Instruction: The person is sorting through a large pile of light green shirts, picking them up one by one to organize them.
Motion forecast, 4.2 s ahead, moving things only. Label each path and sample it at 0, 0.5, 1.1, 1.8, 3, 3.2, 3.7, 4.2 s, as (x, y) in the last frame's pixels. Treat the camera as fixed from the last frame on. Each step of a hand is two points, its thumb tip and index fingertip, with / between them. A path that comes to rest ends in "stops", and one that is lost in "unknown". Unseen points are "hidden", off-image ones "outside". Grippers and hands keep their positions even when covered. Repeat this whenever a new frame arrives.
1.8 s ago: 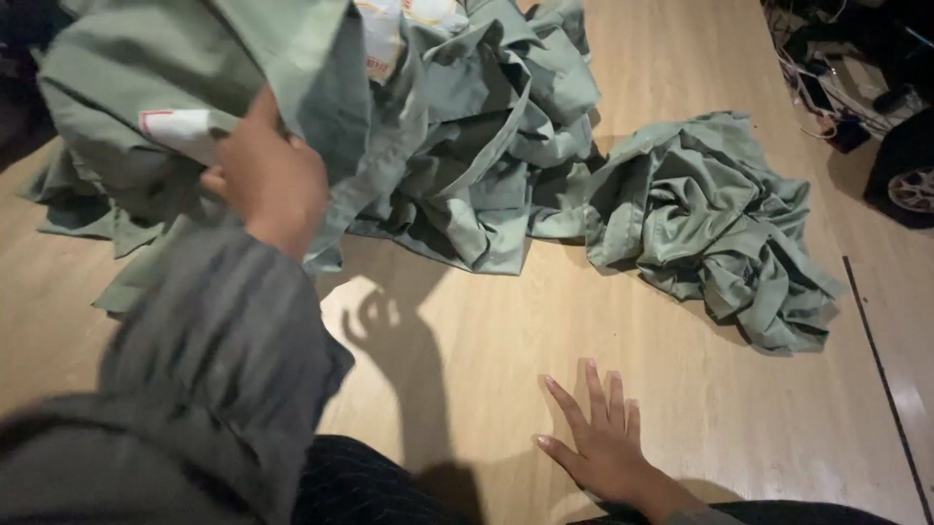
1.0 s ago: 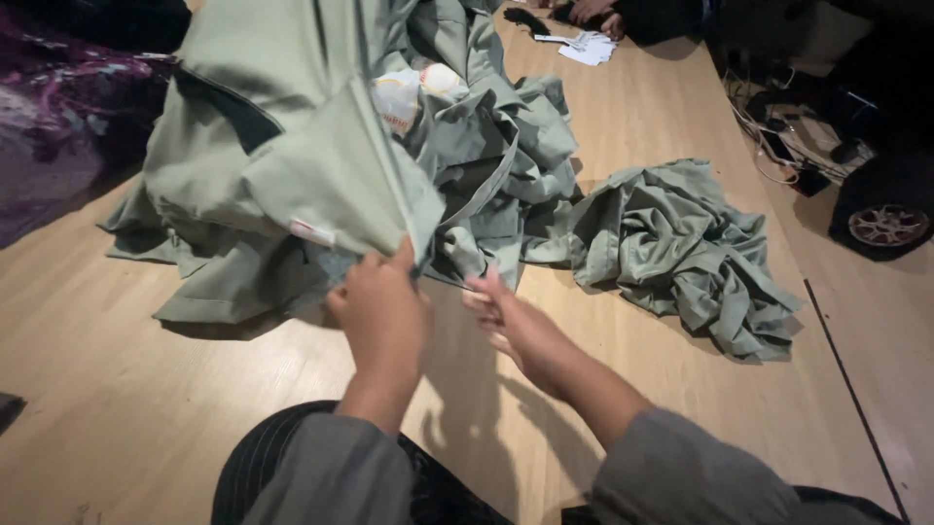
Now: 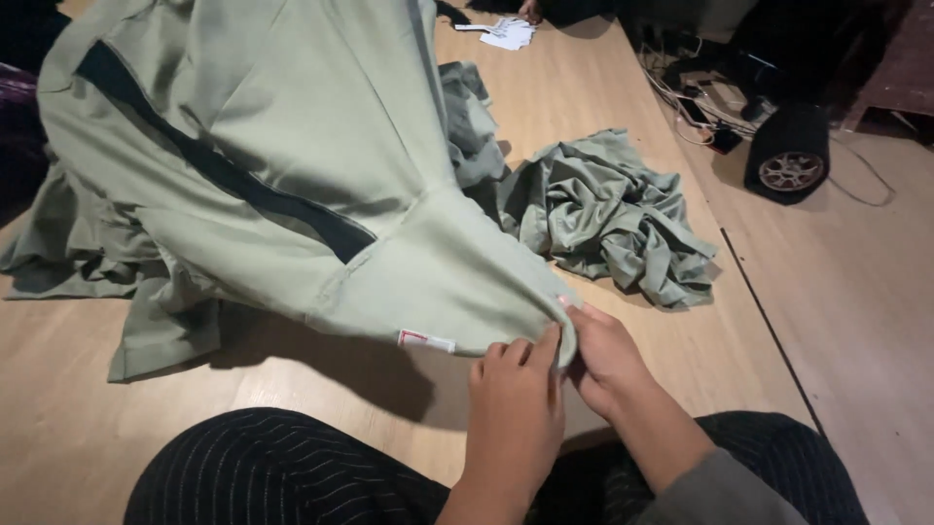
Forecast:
light green shirt with black stripe: (292, 160) (331, 184) (356, 205) (364, 217) (382, 185) (389, 194) (407, 215) (390, 242)
left hand: (555, 373)/(558, 327) (369, 340)/(366, 344) (306, 280)/(275, 320) (324, 304)/(288, 348) (503, 313)/(508, 326) (534, 334)/(531, 333) (345, 245)/(322, 269) (358, 323)/(303, 312)
right hand: (561, 299)/(542, 300) (623, 337)/(608, 331) (652, 354)/(652, 356) (667, 359)/(679, 366) (489, 382)/(504, 311) (529, 331)/(517, 329) (518, 400)/(518, 350) (537, 458)/(509, 430)

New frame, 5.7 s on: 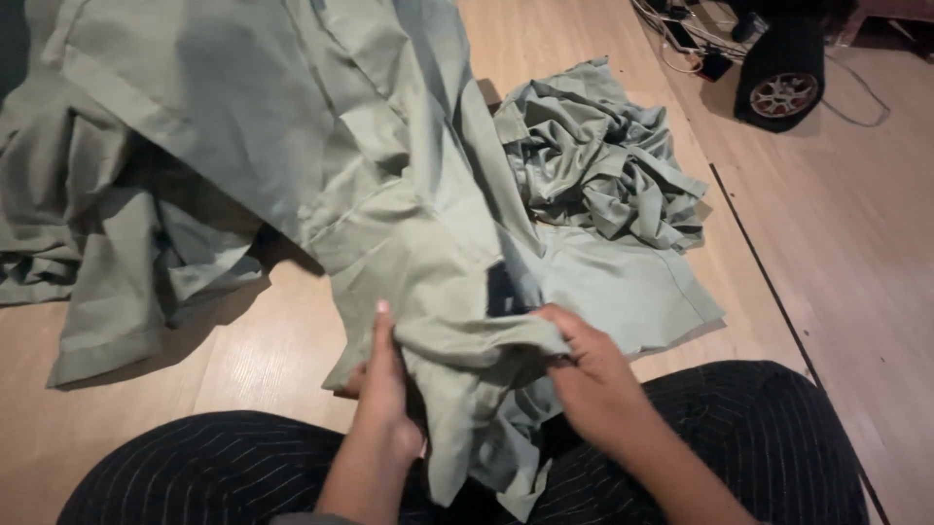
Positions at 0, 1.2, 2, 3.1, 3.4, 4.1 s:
light green shirt with black stripe: (416, 233) (462, 241) (479, 250) (482, 265) (475, 264) (465, 262)
left hand: (401, 297)/(377, 291) (596, 427)/(605, 409) (505, 419)/(501, 365) (458, 444)/(439, 351) (380, 374)/(400, 368) (494, 447)/(434, 440)
right hand: (533, 360)/(512, 335) (603, 282)/(603, 252) (495, 343)/(521, 281) (575, 295)/(589, 291) (521, 379)/(454, 356) (496, 303)/(476, 293)

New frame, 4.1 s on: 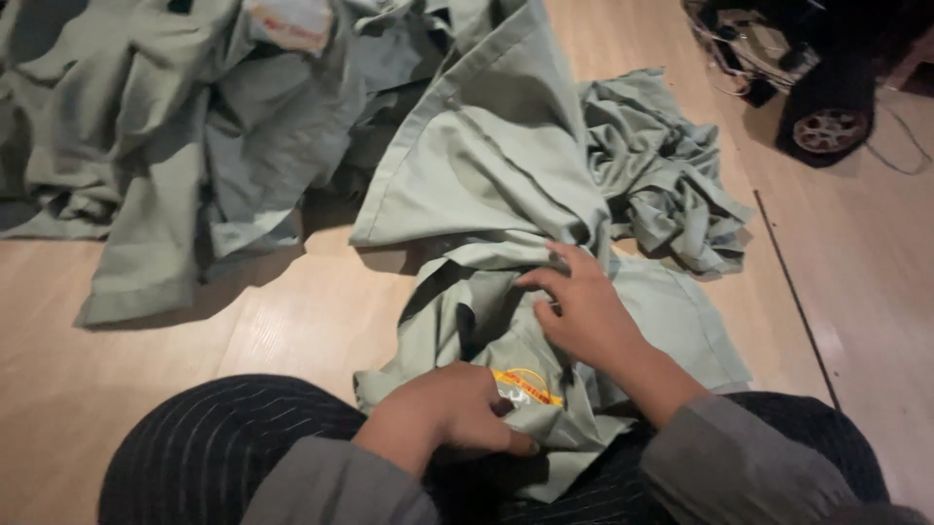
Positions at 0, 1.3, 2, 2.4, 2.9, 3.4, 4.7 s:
light green shirt with black stripe: (518, 255) (549, 267) (533, 282) (543, 271) (538, 268) (546, 271) (538, 264)
left hand: (535, 447)/(474, 432) (440, 363)/(463, 348) (492, 361)/(470, 317) (511, 362)/(480, 371) (486, 401)/(480, 347) (497, 379)/(476, 294) (491, 303)/(475, 303)
right hand: (540, 300)/(519, 288) (654, 341)/(669, 350) (571, 324)/(580, 324) (703, 328)/(741, 323) (514, 387)/(505, 373) (526, 367)/(539, 363) (572, 350)/(579, 349)

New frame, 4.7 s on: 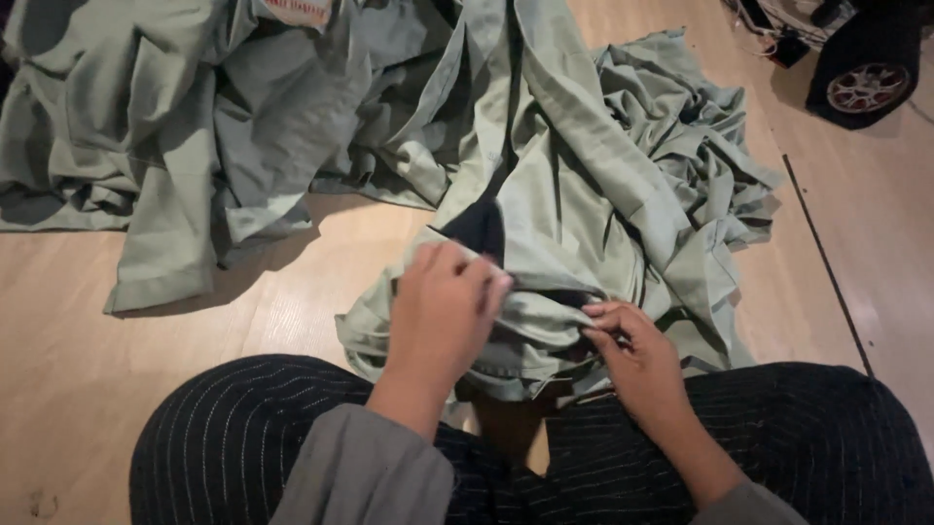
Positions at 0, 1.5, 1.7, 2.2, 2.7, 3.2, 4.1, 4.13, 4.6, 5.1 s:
left hand: (500, 281)/(484, 282) (465, 347)/(477, 280) (466, 336)/(464, 319) (467, 284)/(453, 275) (515, 374)/(509, 296) (502, 313)/(497, 314) (541, 337)/(539, 324) (542, 333)/(542, 321) (532, 319)/(537, 309) (542, 364)/(525, 349)
right hand: (585, 327)/(593, 326) (579, 291)/(570, 265) (632, 260)/(599, 247) (639, 297)/(634, 291) (570, 334)/(564, 313) (667, 307)/(652, 295) (590, 333)/(581, 314) (590, 334)/(585, 314) (602, 317)/(600, 316) (658, 262)/(642, 268)

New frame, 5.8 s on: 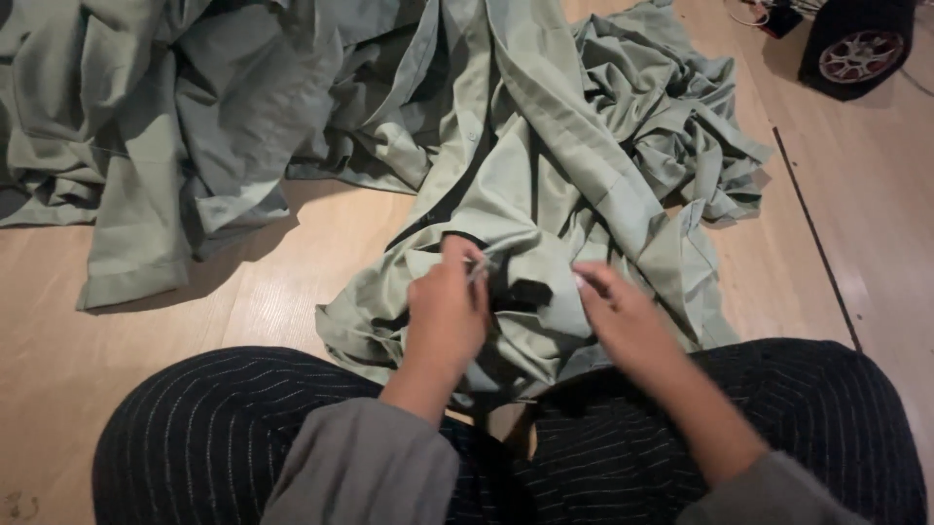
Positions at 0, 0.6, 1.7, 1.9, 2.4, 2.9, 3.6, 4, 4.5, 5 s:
left hand: (485, 284)/(478, 265) (505, 351)/(496, 309) (536, 310)/(537, 302) (469, 239)/(478, 237) (528, 338)/(520, 304) (525, 269)/(525, 274) (444, 243)/(448, 246) (541, 336)/(495, 275) (461, 260)/(465, 268) (457, 254)/(465, 268)
right hand: (586, 302)/(571, 263) (625, 306)/(610, 297) (623, 280)/(608, 290) (602, 286)/(615, 306) (568, 332)/(578, 299) (571, 357)/(575, 306) (597, 320)/(587, 309) (653, 310)/(653, 290) (633, 300)/(641, 282) (618, 302)/(612, 284)

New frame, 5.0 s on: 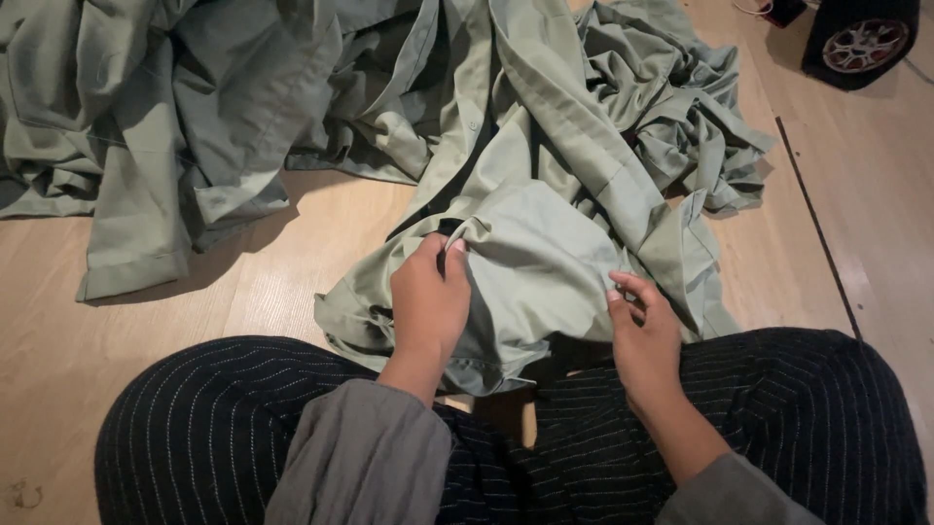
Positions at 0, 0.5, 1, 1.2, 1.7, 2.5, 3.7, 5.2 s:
light green shirt with black stripe: (533, 226) (533, 223) (534, 222) (532, 222) (530, 224) (531, 223) (540, 226) (566, 229)
left hand: (454, 243)/(462, 258) (477, 250)/(481, 262) (458, 240)/(473, 247) (461, 242)/(472, 250) (488, 265)/(484, 279) (522, 336)/(509, 357) (449, 307)/(442, 269) (473, 342)/(463, 361)
right hand: (615, 291)/(610, 273) (555, 353)/(558, 284) (572, 312)/(614, 284) (580, 301)/(620, 287) (625, 280)/(635, 280) (595, 283)/(593, 272) (594, 287)/(611, 269) (671, 301)/(681, 257)

